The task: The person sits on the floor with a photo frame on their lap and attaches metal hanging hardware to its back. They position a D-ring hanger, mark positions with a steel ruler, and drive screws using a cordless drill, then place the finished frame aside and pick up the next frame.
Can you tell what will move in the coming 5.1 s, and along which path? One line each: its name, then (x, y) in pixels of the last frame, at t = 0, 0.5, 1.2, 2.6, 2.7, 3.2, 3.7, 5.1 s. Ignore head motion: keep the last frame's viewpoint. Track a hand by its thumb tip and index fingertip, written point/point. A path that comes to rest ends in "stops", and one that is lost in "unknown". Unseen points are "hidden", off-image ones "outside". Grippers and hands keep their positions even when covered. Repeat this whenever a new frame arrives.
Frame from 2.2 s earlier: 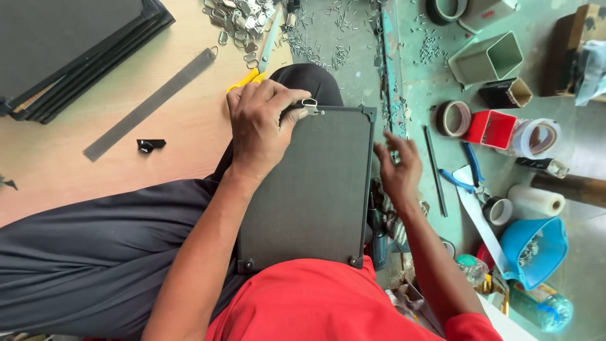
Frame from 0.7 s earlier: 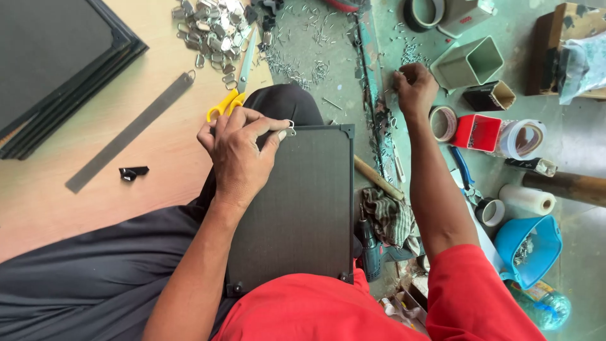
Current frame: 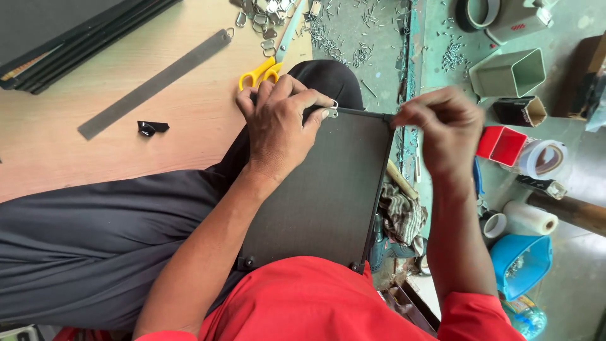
wooden-handled hammer: (401, 180) (401, 180) hidden (383, 135) (415, 148) (410, 184) stops
cordless drill: (381, 248) (381, 248) (381, 248) (381, 248) (381, 248) (381, 248) (381, 248) (409, 138)
left hand: (325, 114)/(328, 107) (328, 115)/(326, 105) (327, 111)/(328, 104) (324, 117)/(326, 107) (327, 120)/(328, 112) (331, 119)/(331, 110) (340, 120)/(338, 107) (330, 107)/(343, 110)
right hand: (413, 102)/(417, 103) (344, 121)/(345, 115) (338, 118)/(342, 113) (412, 175)/(413, 152) (424, 168)/(428, 142) (407, 238)/(404, 224) (398, 267)/(397, 231) (441, 167)/(436, 140)

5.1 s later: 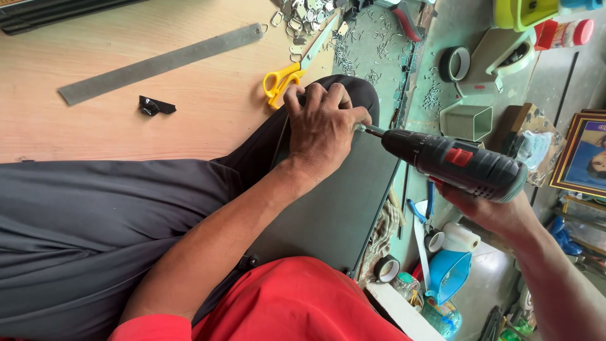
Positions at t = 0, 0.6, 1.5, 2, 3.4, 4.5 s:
cordless drill: (454, 163) (459, 157) (436, 159) (436, 167) (389, 249) (389, 249)
left hand: (352, 119)/(365, 124) (352, 120)/(365, 126) (351, 119)/(354, 123) (355, 121)/(357, 119) (363, 145)/(378, 114) (356, 151)/(370, 128)
right hand: (441, 190)/(440, 166) (444, 187)/(438, 165) (437, 188)/(439, 161) (436, 193)/(442, 158) (398, 125)/(401, 126) (377, 140)/(384, 135)

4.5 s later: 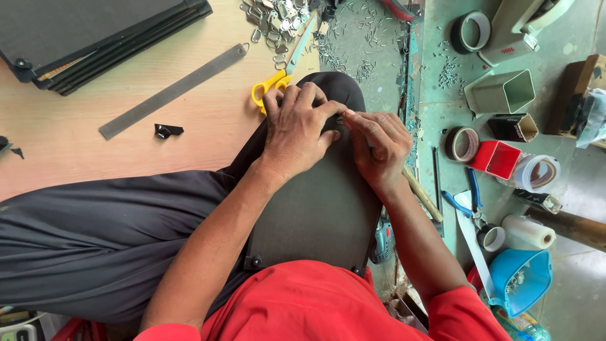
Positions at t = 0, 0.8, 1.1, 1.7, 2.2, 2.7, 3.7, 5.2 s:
black-backed photo frame with green deity picture: (317, 191) (330, 192) (340, 192) (332, 189) (330, 181) (330, 188) (331, 185) (314, 190)
wooden-handled hammer: (419, 192) (409, 173) (424, 176) (459, 190) (458, 131) (415, 169) (415, 169) hidden
metal D-ring hanger: (342, 117) (344, 115) (351, 114) (348, 114) (348, 100) (342, 110) stops
long steel nail: (344, 116) hidden hidden (339, 123) hidden hidden (236, 94) (225, 101)
left hand: (336, 138)/(342, 112) (336, 121)/(338, 120) (348, 120)/(351, 117) (350, 116)/(348, 116) (338, 119)/(344, 119) (335, 111)/(341, 115) (266, 82)/(261, 66) (331, 136)/(339, 105)
right hand: (346, 122)/(346, 114) (415, 176)/(425, 163) (428, 191)/(438, 168) (453, 178)/(445, 165) (441, 159)/(446, 138) (421, 135)/(423, 133) (457, 89)/(467, 88) (334, 124)/(335, 114)

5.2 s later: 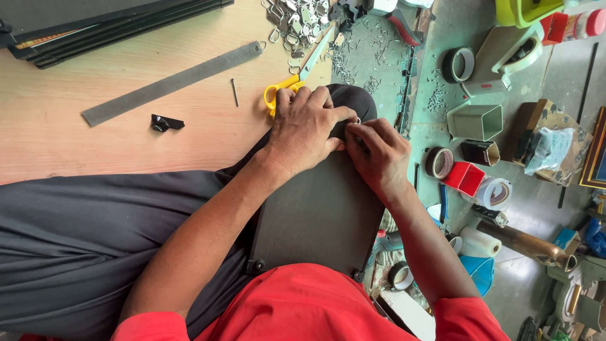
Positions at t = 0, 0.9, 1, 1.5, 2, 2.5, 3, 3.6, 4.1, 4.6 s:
black-backed photo frame with green deity picture: (319, 199) (327, 203) (327, 204) (330, 206) (330, 211) (331, 207) (327, 209) (332, 209) (333, 206) (331, 204)
wooden-handled hammer: hidden (394, 183) (392, 190) (395, 163) (465, 182) (411, 192) stops
cordless drill: (386, 241) (386, 241) (386, 241) (386, 241) (386, 241) (386, 241) (377, 258) (513, 219) (446, 172) (438, 161)
metal D-ring hanger: (355, 123) (353, 129) (353, 132) (353, 135) (356, 139) (357, 134) (361, 135) stops
left hand: (340, 146)/(352, 117) (344, 153)/(354, 122) (342, 153)/(352, 125) (343, 158)/(353, 133) (344, 160)/(357, 132) (345, 150)/(359, 131) (349, 138)/(360, 131) stops
right hand: (346, 135)/(351, 126) (387, 193)/(400, 175) (390, 194)/(398, 179) (418, 201)/(424, 183) (446, 209)/(456, 197) (391, 247)/(382, 225) (375, 261)/(377, 232) (476, 222)/(482, 209) (436, 188)/(438, 165) (433, 183)/(436, 159)

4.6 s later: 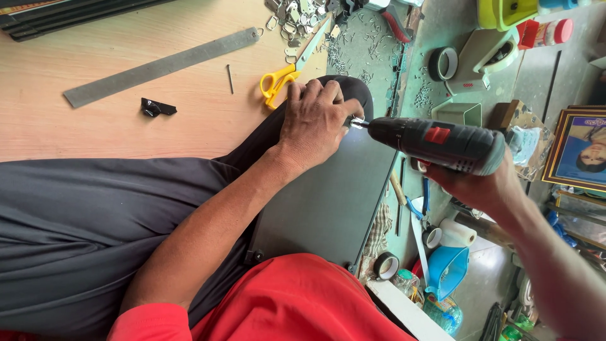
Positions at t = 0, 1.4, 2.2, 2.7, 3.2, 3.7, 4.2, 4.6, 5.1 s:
black-backed photo frame with green deity picture: (324, 192) (324, 209) hidden outside outside outside outside hidden hidden
black-backed photo frame with blue deity picture: outside outside outside outside outside outside hidden outside (359, 98)
cordless drill: (437, 145) (418, 192) hidden hidden hidden hidden hidden (385, 242) (385, 242)
metal D-ring hanger: (356, 123) (335, 114) hidden hidden hidden hidden hidden hidden hidden
left hand: (343, 130)/(356, 118) (334, 132)/(326, 103) (535, 129)/(586, 113) (176, 13)/outside outside outside outside (144, 11)/(145, 29) (174, 103)/(185, 96)
right hand: (424, 170)/(427, 147) (402, 200)/(410, 196) (469, 97)/(412, 128) outside outside outside outside (389, 165)/(389, 166) (354, 269)/(373, 242)

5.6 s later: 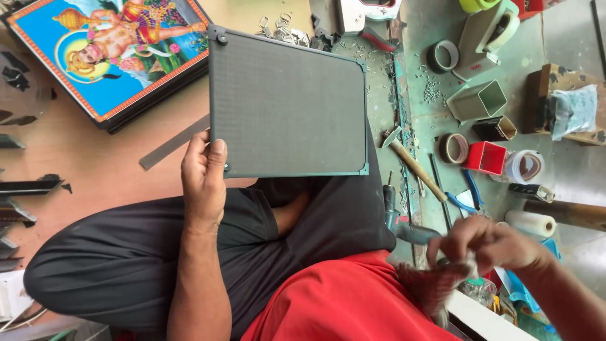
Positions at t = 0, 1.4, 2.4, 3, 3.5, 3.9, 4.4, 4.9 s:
black-backed photo frame with blue deity picture: (287, 106) (295, 111) (306, 155) (299, 165) (323, 143) (305, 175) (305, 170) (349, 168)
striped cloth rag: (437, 282) (360, 251) (307, 183) (362, 171) (450, 254) (401, 223) (438, 242) (438, 242)
left hand: (220, 140)/(229, 135) (226, 144)/(229, 139) (195, 160)/(219, 127) (244, 160)/(227, 140) (239, 123)/(214, 29) (363, 115)/(352, 92) (342, 124)/(331, 96) (403, 236)/(413, 223)
right hand: (471, 268)/(467, 268) (342, 224)/(348, 175) (251, 255)/(231, 203) (357, 180)/(362, 150) (371, 247)/(366, 227) (402, 235)/(404, 239) (369, 181)/(375, 170) (443, 120)/(445, 108)

